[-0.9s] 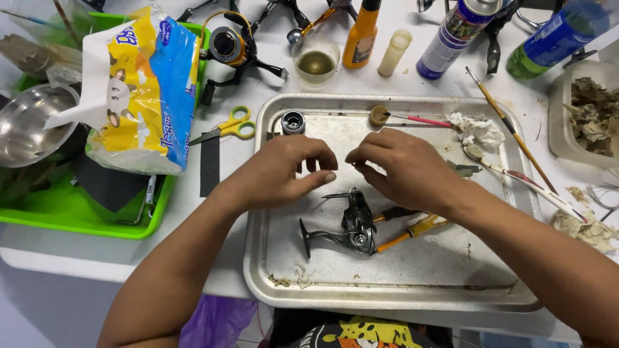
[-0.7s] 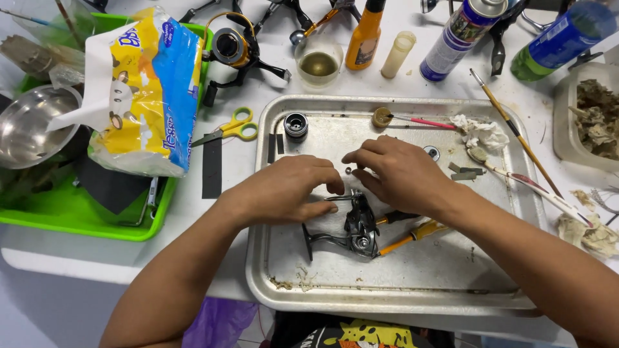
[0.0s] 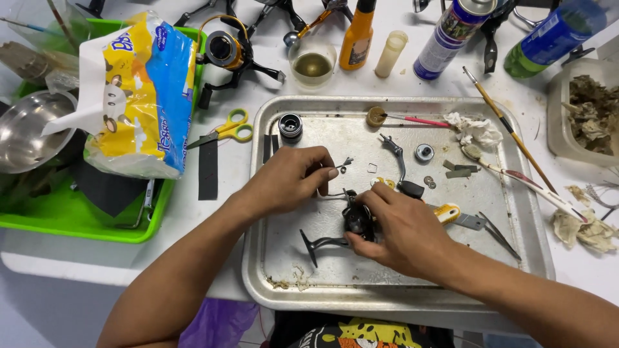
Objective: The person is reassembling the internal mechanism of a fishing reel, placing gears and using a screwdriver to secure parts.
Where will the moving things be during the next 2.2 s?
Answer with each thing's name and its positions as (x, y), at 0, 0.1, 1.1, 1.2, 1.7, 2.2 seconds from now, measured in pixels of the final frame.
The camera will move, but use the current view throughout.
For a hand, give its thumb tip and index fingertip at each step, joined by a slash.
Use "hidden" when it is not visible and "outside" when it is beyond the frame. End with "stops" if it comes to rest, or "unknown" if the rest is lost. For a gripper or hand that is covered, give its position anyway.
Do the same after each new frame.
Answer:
black fishing reel body: (356, 224) (359, 220) (377, 216) (367, 217) (312, 212) (306, 209)
curved metal bail wire: (331, 195) (330, 194) (319, 165) (320, 155) (319, 149) (333, 152)
left hand: (333, 173)/(331, 178) (332, 166)/(333, 174) (306, 127)/(309, 134) (303, 124)/(306, 128) (311, 136)/(314, 137) (318, 139)/(323, 142)
right hand: (348, 237)/(357, 206) (353, 234)/(364, 207) (373, 235)/(374, 199) (358, 237)/(359, 198) (304, 223)/(319, 197) (301, 224)/(320, 193)

